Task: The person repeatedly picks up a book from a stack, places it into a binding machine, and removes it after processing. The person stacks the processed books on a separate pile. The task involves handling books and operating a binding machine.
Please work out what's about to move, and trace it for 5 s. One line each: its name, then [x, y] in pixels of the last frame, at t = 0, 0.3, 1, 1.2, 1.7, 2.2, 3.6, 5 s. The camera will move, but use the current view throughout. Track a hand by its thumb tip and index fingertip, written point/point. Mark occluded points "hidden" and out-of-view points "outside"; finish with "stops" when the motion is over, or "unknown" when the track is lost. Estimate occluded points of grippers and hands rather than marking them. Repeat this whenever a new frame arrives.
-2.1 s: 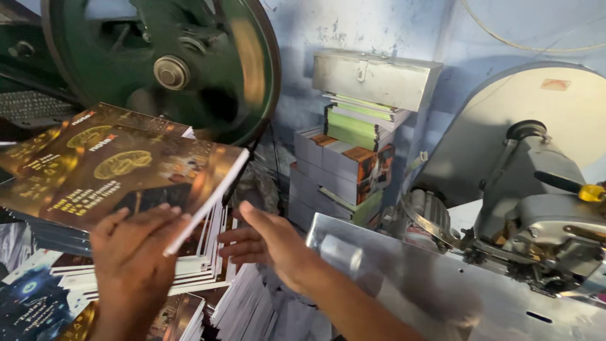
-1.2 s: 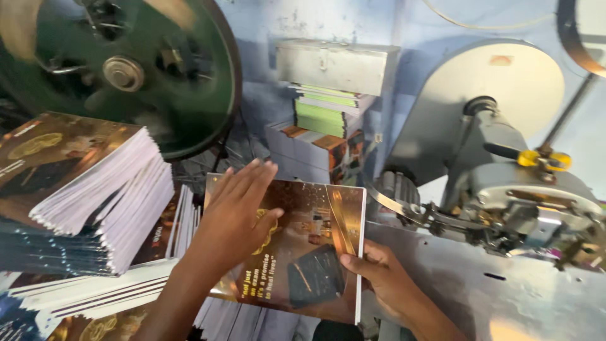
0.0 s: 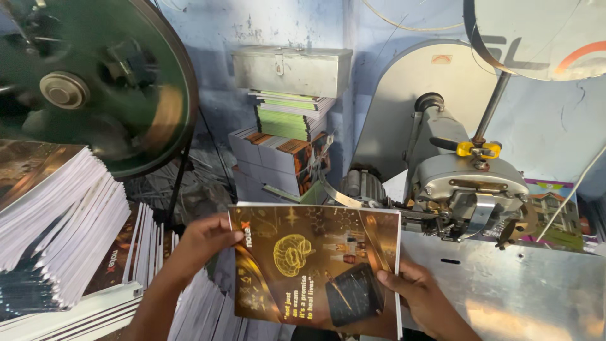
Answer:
brown noteX notebook: [316, 269] [304, 256] [250, 242] [246, 246] [239, 229] [272, 252] [367, 277] [410, 284]
left hand: [241, 235]/[240, 236] [241, 283]/[244, 256] [194, 288]/[196, 263] [185, 286]/[186, 262] [97, 248]/[167, 244] [212, 216]/[213, 212] [312, 234]/[302, 237] [352, 240]/[340, 244]
right hand: [385, 276]/[374, 266] [369, 261]/[356, 251] [361, 274]/[339, 256] [334, 294]/[319, 274] [299, 268]/[288, 254] [332, 241]/[324, 239] [426, 255]/[431, 269] [471, 269]/[478, 238]

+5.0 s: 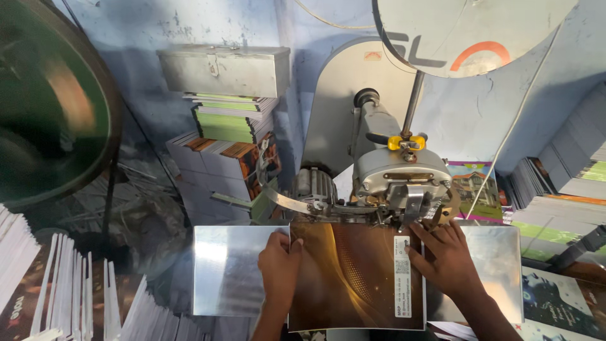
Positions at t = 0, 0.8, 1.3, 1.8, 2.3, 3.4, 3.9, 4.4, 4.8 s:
brown noteX notebook: [357, 276] [379, 277] [400, 276] [402, 276] [429, 275] [446, 278] [457, 278] [490, 279] [524, 273]
left hand: [300, 240]/[289, 245] [321, 245]/[322, 232] [341, 247]/[342, 232] [343, 249]/[348, 232] [367, 253]/[373, 241] [381, 263]/[385, 236] [391, 284]/[396, 242] [399, 293]/[401, 257] [441, 309]/[436, 280]
right hand: [410, 253]/[413, 223] [400, 256]/[407, 223] [420, 256]/[420, 220] [421, 254]/[423, 220] [398, 237]/[402, 224] [413, 240]/[415, 227] [451, 261]/[440, 221] [487, 250]/[480, 220] [536, 259]/[534, 258]

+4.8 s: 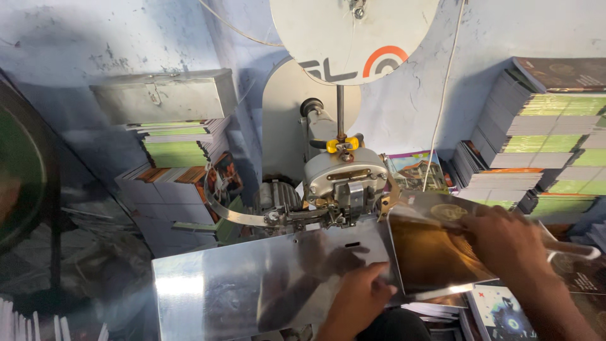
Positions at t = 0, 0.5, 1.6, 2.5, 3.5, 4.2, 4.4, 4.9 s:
brown noteX notebook: [459, 244] [469, 228] [464, 210] [539, 236] [477, 277] hidden hidden hidden
left hand: [394, 291]/[389, 266] [485, 280]/[466, 241] [418, 234]/[426, 225] [408, 266]/[405, 252] [390, 282]/[384, 265] [385, 278]/[383, 261] [371, 276]/[367, 257] [298, 275]/[296, 257]
right hand: [466, 230]/[466, 230] [478, 243]/[486, 226] [484, 294]/[533, 270] [573, 308]/[573, 295] [469, 316]/[469, 294] [461, 277]/[475, 261] [413, 267]/[418, 249] [324, 271]/[320, 254]

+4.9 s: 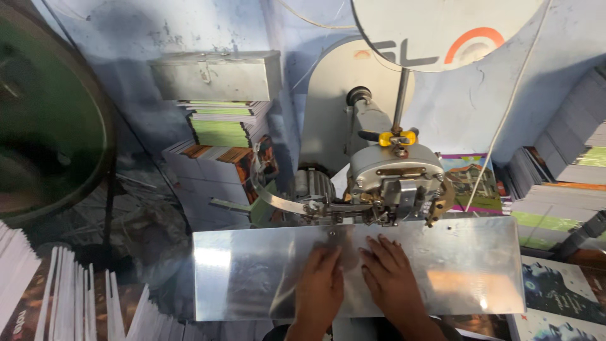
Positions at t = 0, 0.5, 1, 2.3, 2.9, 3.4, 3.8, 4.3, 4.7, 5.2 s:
brown noteX notebook: hidden outside outside outside outside hidden outside [7, 326] [120, 317] [202, 301]
left hand: [338, 269]/[337, 250] [292, 271]/[289, 248] [270, 270]/[268, 242] outside outside outside outside/[40, 340] outside [110, 295]/[77, 259] [175, 258]/[170, 231]
right hand: [365, 269]/[362, 250] [304, 257]/[294, 231] [275, 247]/[277, 223] [273, 248]/[281, 228] [271, 247]/[277, 226] [244, 254]/[254, 229] [99, 278]/[79, 294] [150, 288]/[141, 269] [223, 282]/[209, 265] [276, 271]/[267, 260]

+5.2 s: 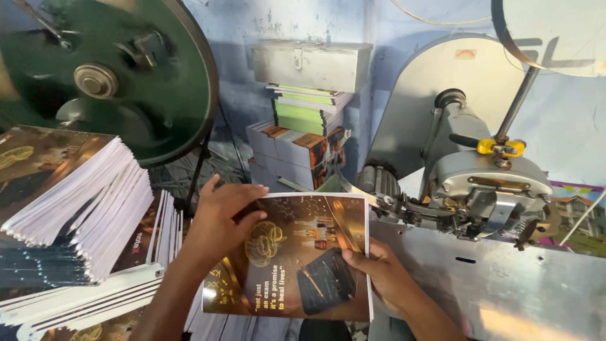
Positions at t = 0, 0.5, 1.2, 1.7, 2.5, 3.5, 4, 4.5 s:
brown noteX notebook: [287, 258] [297, 259] [264, 261] [249, 248] [300, 246] [356, 265] [393, 274] [420, 280]
left hand: [263, 216]/[263, 192] [234, 229]/[219, 214] [210, 287]/[213, 261] [177, 271]/[189, 256] [246, 210]/[247, 216] [303, 217]/[300, 222] [333, 224]/[328, 231] [358, 229]/[348, 233]
right hand: [346, 253]/[336, 241] [353, 258]/[342, 245] [340, 248]/[339, 218] [330, 291]/[317, 273] [361, 232]/[355, 229] [419, 242]/[421, 251] [457, 250]/[456, 258] [481, 259]/[503, 240]

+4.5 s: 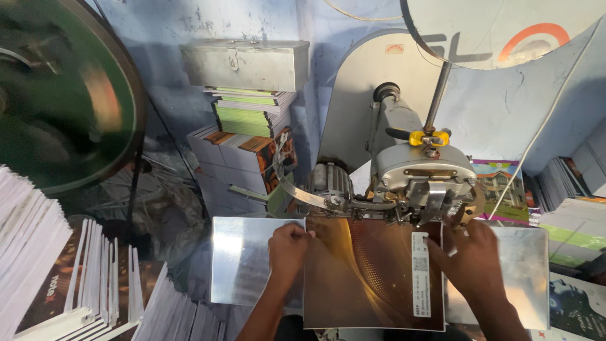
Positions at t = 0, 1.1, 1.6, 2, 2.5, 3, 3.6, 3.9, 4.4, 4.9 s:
brown noteX notebook: [374, 274] [371, 272] [392, 272] [408, 274] [418, 276] [441, 276] [465, 278] [465, 278] [469, 280] [481, 277]
left hand: [312, 232]/[303, 236] [310, 231]/[300, 231] [329, 237]/[332, 226] [350, 238]/[353, 229] [358, 236]/[362, 229] [374, 244]/[382, 234] [397, 249]/[405, 231] [397, 249]/[405, 232] [399, 250]/[407, 234] [401, 258]/[408, 236]
right hand: [427, 244]/[444, 223] [427, 249]/[428, 218] [430, 244]/[436, 217] [425, 246]/[429, 220] [435, 247]/[439, 221] [430, 245]/[439, 221] [433, 242]/[435, 222] [434, 242]/[436, 222] [437, 245]/[452, 237] [492, 256]/[480, 215]

